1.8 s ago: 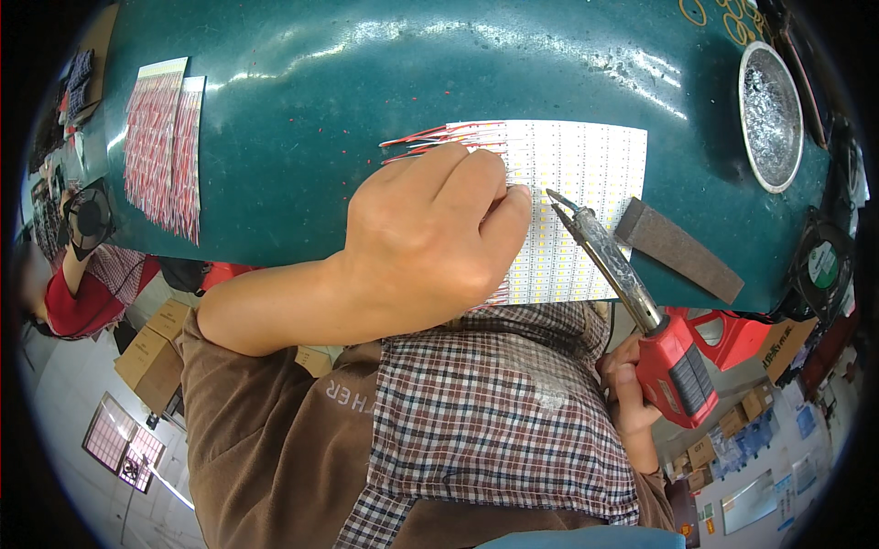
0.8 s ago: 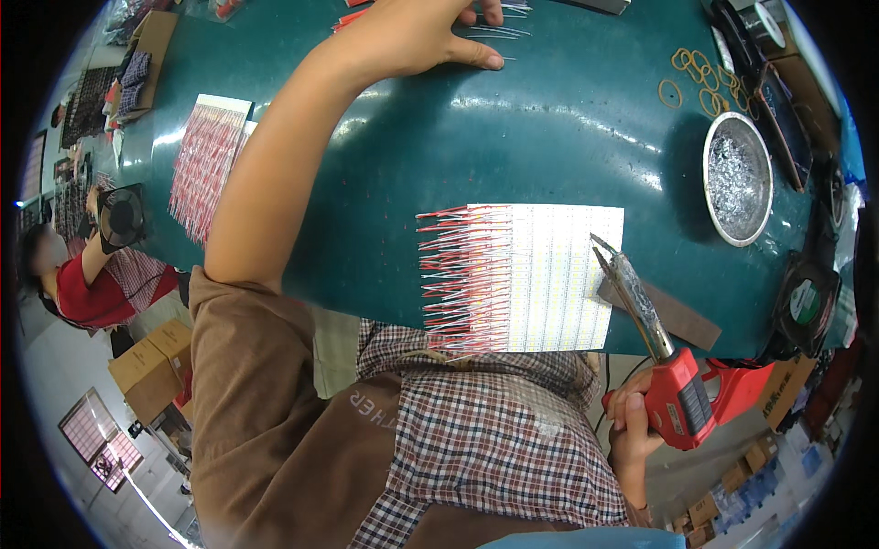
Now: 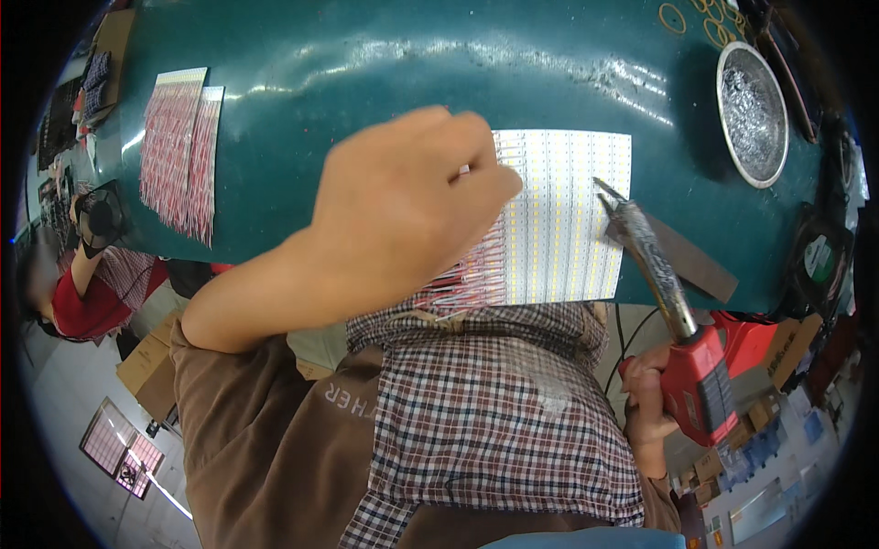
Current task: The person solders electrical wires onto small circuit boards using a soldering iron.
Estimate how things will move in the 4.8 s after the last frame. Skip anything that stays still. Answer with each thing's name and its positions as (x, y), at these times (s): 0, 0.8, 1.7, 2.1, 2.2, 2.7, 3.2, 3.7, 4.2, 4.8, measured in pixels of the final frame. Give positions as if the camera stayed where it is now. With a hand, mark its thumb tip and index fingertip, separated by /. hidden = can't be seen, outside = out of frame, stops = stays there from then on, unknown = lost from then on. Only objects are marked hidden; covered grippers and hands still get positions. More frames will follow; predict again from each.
red soldering gun: (685, 338) (649, 326) (661, 332) (659, 333) (656, 334) (650, 332) stops
left hand: (474, 184)/(499, 173) (477, 217)/(502, 205) (477, 213)/(499, 202) (483, 224)/(514, 208) (482, 222)/(514, 209) (481, 222)/(510, 213) (485, 222)/(511, 212) (490, 223)/(515, 215) (485, 226)/(511, 216) (480, 225)/(508, 214)
right hand: (641, 368)/(643, 363) (614, 367)/(618, 363) (623, 369)/(628, 364) (620, 374)/(625, 357) (618, 373)/(626, 351) (613, 373)/(616, 364) (617, 372)/(621, 364) (617, 374)/(621, 362) (613, 377)/(613, 362) (613, 374)/(615, 369)

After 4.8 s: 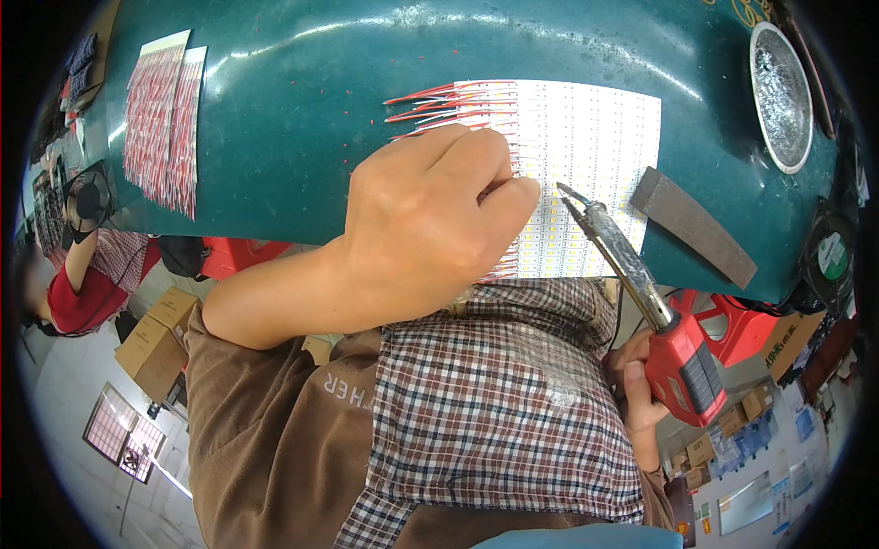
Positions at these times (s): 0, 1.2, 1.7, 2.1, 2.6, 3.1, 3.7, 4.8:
left hand: (488, 194)/(521, 182) (495, 149)/(494, 143) (490, 136)/(493, 129) (477, 120)/(475, 114) (492, 129)/(491, 125) (491, 130)/(493, 118) (490, 166)/(492, 155) (517, 177)/(526, 174)
right hand: (623, 363)/(626, 358) (629, 361)/(633, 357) (630, 358)/(633, 355) (632, 358)/(635, 354) (631, 357)/(634, 353) (631, 354)/(632, 349) (627, 356)/(630, 351) (620, 353)/(622, 339)

